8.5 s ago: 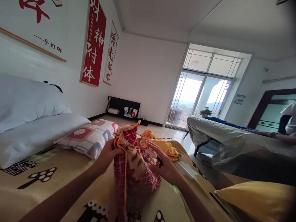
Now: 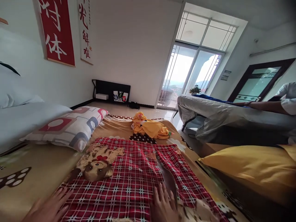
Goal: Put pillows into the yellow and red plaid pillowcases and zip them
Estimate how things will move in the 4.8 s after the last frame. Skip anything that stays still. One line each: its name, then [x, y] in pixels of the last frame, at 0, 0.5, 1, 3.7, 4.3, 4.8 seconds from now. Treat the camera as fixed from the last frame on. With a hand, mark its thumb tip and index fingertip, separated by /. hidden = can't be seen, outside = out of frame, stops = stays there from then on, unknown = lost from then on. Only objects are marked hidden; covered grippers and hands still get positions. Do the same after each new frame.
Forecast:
red plaid pillowcase: [129, 179] [131, 182] [135, 171] [128, 173] [129, 168] [127, 171]
right hand: [147, 201]/[147, 185] [133, 164]/[137, 156] [103, 158]/[105, 150] unknown

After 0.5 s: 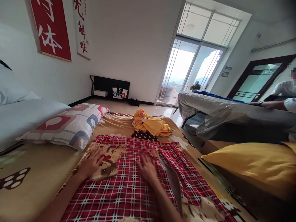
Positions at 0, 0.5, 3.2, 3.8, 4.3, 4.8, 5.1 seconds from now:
red plaid pillowcase: [134, 180] [138, 169] [131, 170] [132, 166] [129, 168] [132, 164] [132, 158]
left hand: [103, 158]/[105, 151] [108, 144]/[110, 140] unknown
right hand: [136, 162]/[140, 154] [106, 157]/[107, 148] unknown

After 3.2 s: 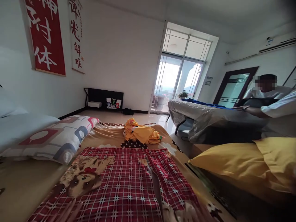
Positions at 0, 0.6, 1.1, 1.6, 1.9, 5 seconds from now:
red plaid pillowcase: [118, 184] [119, 179] [118, 181] [121, 176] [122, 169] outside

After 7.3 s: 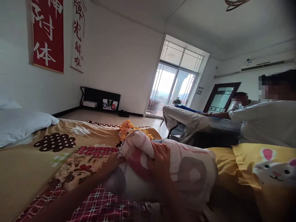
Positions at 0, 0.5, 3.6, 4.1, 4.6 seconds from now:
red plaid pillowcase: [86, 188] [86, 188] [88, 173] [90, 168] [91, 170]
white pillow with pink and grey squares: [166, 173] [179, 181] [168, 168] [174, 168] [177, 169]
right hand: [150, 152]/[146, 142] [139, 177]/[140, 162] [147, 163]/[146, 163] [139, 164]/[140, 165] [139, 161]/[136, 159]

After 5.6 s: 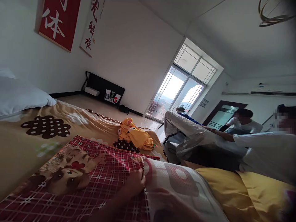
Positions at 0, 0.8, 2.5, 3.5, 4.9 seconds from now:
red plaid pillowcase: [88, 180] [90, 179] [87, 197] [88, 200] [87, 182]
white pillow with pink and grey squares: [183, 191] [186, 193] [179, 204] [174, 204] [172, 198]
left hand: [144, 176]/[144, 178] [148, 157]/[145, 158] outside [156, 217]/[158, 220] [146, 158]/[142, 155]
right hand: [158, 210]/[150, 190] [151, 166]/[150, 170] [143, 211]/[136, 213] [156, 208]/[150, 211] [153, 175]/[151, 177]

